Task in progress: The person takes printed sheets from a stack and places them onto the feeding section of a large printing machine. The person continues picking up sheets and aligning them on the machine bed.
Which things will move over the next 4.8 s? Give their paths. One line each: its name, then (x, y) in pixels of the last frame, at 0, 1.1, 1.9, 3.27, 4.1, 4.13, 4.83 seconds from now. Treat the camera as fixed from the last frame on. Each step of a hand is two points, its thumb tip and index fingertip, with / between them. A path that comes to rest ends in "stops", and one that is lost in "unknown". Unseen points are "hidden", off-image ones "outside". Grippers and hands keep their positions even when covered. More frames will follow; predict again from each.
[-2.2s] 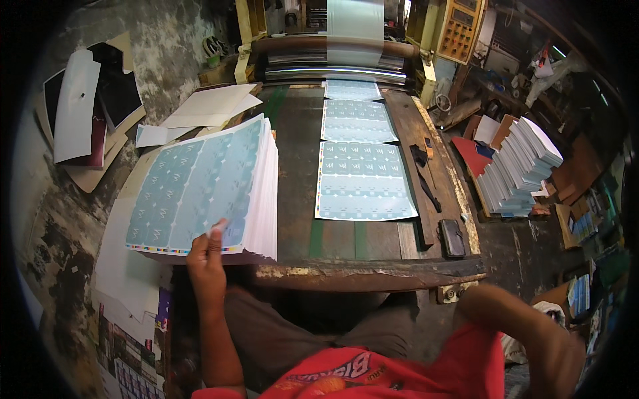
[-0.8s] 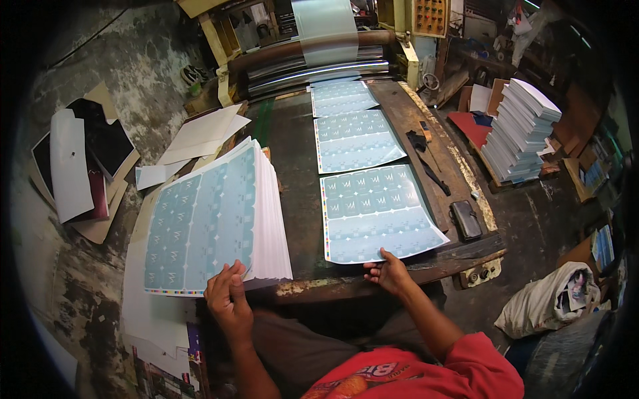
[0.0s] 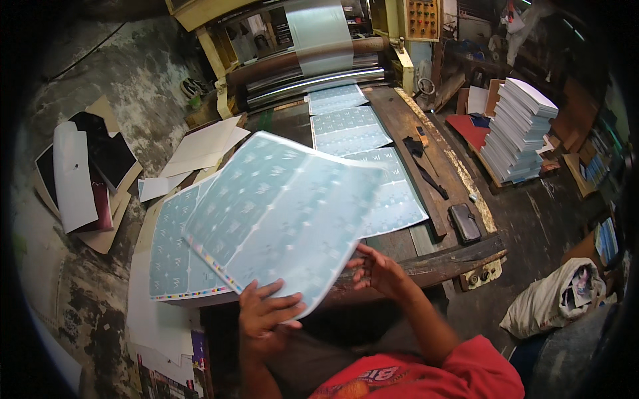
blue patterned printed sheet: (285, 219) (390, 237) (388, 215) (352, 171) (323, 110) stops
blue patterned printed sheet: (180, 249) (180, 249) (180, 249) (380, 261) (379, 210) (377, 211) (309, 161)
left hand: (300, 321)/(298, 308) (241, 285)/(230, 275) (224, 289)/(221, 273) (321, 195)/(313, 198) (390, 235)/(378, 206) (385, 255)/(372, 221) (225, 280)/(232, 273)
right hand: (379, 258)/(358, 248) (385, 277)/(370, 285) (372, 264)/(377, 255) (384, 318)/(375, 321) (387, 269)/(372, 276) (385, 267)/(370, 274) (392, 241)/(383, 241)

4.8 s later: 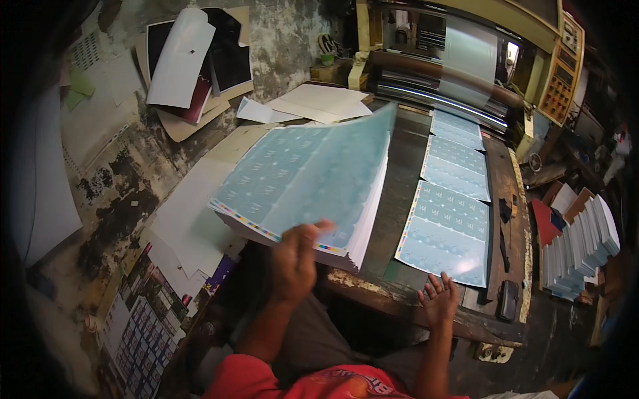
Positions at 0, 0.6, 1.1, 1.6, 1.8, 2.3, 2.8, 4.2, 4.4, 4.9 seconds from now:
blue patterned printed sheet: (305, 178) (428, 281) (430, 285) (443, 261) (441, 255) (446, 239) (447, 223) (467, 158) stops
blue patterned printed sheet: hidden (305, 187) (289, 190) (302, 196) (300, 191) (315, 181) (315, 181) (447, 265) (448, 255) (465, 208)
blue patterned printed sheet: hidden hidden hidden hidden hidden hidden hidden (322, 184) (318, 183) (311, 167)
left hand: (317, 235)/(325, 232) (270, 119)/(261, 121) (260, 124)/(252, 126) (272, 128)/(265, 123) (267, 122)/(257, 120) (326, 248)/(315, 170) (318, 250)/(319, 236) (320, 261)/(318, 251) (312, 248)/(314, 248) (264, 235)/(278, 225)
right hand: (451, 279)/(441, 274) (421, 324)/(413, 324) (416, 332)/(406, 333) (444, 304)/(430, 306) (445, 295)/(431, 297) (444, 274)/(432, 275) (446, 261)/(439, 259) (432, 302)/(416, 302) (435, 298)/(423, 296) (437, 302)/(430, 292)

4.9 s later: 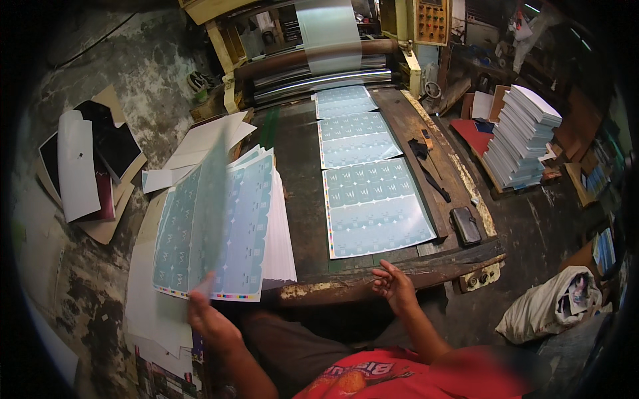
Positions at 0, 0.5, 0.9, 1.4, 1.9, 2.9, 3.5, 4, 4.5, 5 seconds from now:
blue patterned printed sheet: (198, 219) (352, 234) (384, 270) (386, 247) (423, 252) (368, 187) (370, 150) stops
blue patterned printed sheet: (243, 229) (243, 229) (243, 229) (243, 229) (228, 229) (221, 206) (229, 203) (344, 226) (383, 234) (374, 205)
left hand: (192, 294)/(201, 279) (337, 359)/(351, 333) (369, 380)/(380, 314) (259, 298)/(237, 273) (236, 276)/(238, 274) (244, 314)/(233, 304) (237, 303)/(233, 297) (323, 329)/(311, 291) (269, 277)/(255, 260) (246, 264)/(249, 261)
right hand: (392, 268)/(383, 262) (393, 289)/(383, 286) (398, 313)/(386, 317) (390, 291)/(382, 289) (449, 387)/(405, 340) (375, 187)/(388, 178) (349, 236)/(337, 240) (374, 272)/(365, 276) (383, 265)/(371, 274) (382, 234)/(368, 241)

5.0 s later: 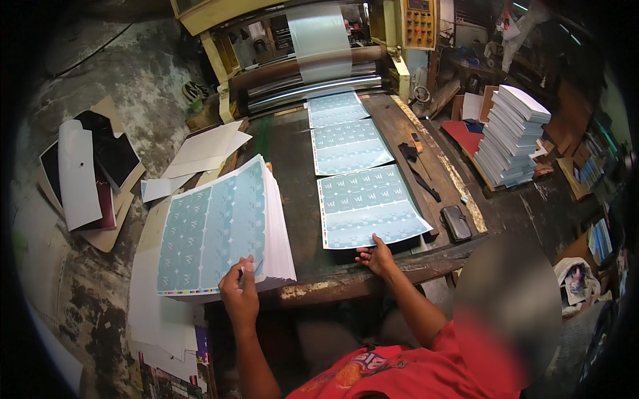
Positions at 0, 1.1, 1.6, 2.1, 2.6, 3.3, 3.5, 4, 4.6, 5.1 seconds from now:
blue patterned printed sheet: (367, 206) (348, 116) stops
blue patterned printed sheet: (212, 231) (376, 257) (372, 237) (365, 218) (342, 110) stops
blue patterned printed sheet: hidden (213, 229) (211, 229) (204, 229) (312, 231) (373, 262) (375, 254) (399, 226) (357, 145) (357, 145)
left hand: (249, 264)/(251, 261) (269, 278)/(255, 262) (252, 267)/(251, 261) (217, 263)/(231, 258) (331, 321)/(323, 302) (260, 277)/(253, 267) (246, 270)/(249, 267) stops
right hand: (376, 234)/(363, 242) (379, 302)/(371, 307) (385, 278)/(374, 286) (393, 261)/(388, 261) (385, 276)/(376, 268) (394, 322)/(386, 327) (393, 313)/(383, 318) (387, 286)/(382, 287) (401, 330)/(402, 314) (383, 317)/(385, 312)

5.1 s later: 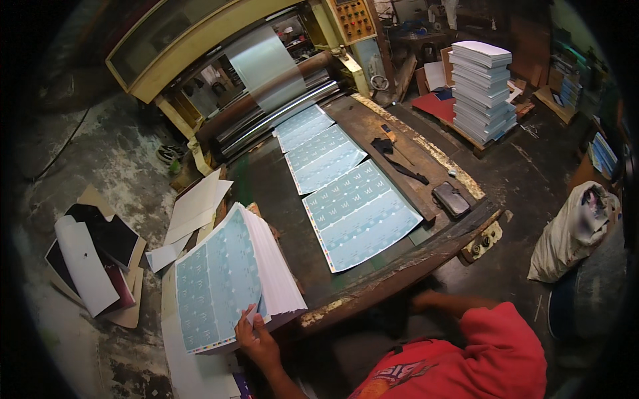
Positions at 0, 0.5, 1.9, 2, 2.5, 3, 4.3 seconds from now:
blue patterned printed sheet: (217, 282) (216, 285) (366, 245) (365, 238) (350, 212) (344, 200) (241, 171)
blue patterned printed sheet: hidden hidden (216, 288) (216, 288) (216, 288) (204, 279) (360, 237)
blue patterned printed sheet: hidden hidden hidden hidden hidden (247, 280) (211, 288)
left hand: (257, 315)/(254, 308) (254, 319)/(251, 314) (266, 322)/(258, 314) (265, 323)/(259, 314) (246, 317)/(256, 317) (218, 334)/(224, 324) (264, 319)/(255, 312)
right hand: (410, 314)/(411, 308) (348, 320)/(346, 308) (386, 280)/(381, 287) (383, 267)/(378, 276) (371, 234)/(364, 245) (360, 225)/(359, 231) (386, 264)/(378, 276)

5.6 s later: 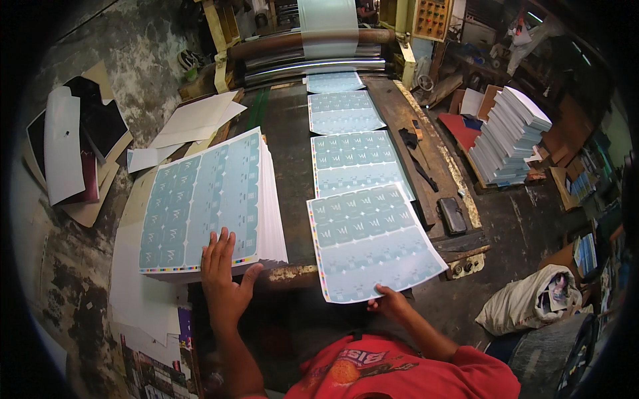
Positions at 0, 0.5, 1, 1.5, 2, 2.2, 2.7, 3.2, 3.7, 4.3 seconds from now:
blue patterned printed sheet: (371, 242) (377, 239) (367, 213) (359, 166) (359, 166) (359, 166) (363, 159) (348, 142) (361, 124) (361, 124)
blue patterned printed sheet: (200, 205) (203, 209) (200, 207) (205, 195) (353, 238) (372, 253) (379, 259) (373, 248) (367, 206) (364, 189)
left hand: (260, 265)/(242, 240) (243, 258)/(239, 248) (242, 254)/(240, 246) (232, 258)/(234, 250) (310, 298)/(293, 269) (267, 270)/(243, 243) (329, 172)/(318, 177) (323, 153)/(309, 157) (305, 274)/(264, 219) (198, 248)/(210, 241)
right hand: (377, 286)/(370, 289) (382, 288)/(369, 293) (386, 265)/(385, 260) (391, 259)/(385, 251) (382, 277)/(376, 273) (383, 295)/(377, 298) (381, 304)/(375, 307) (375, 293)/(365, 299) (378, 243)/(362, 255) (382, 228)/(381, 228)

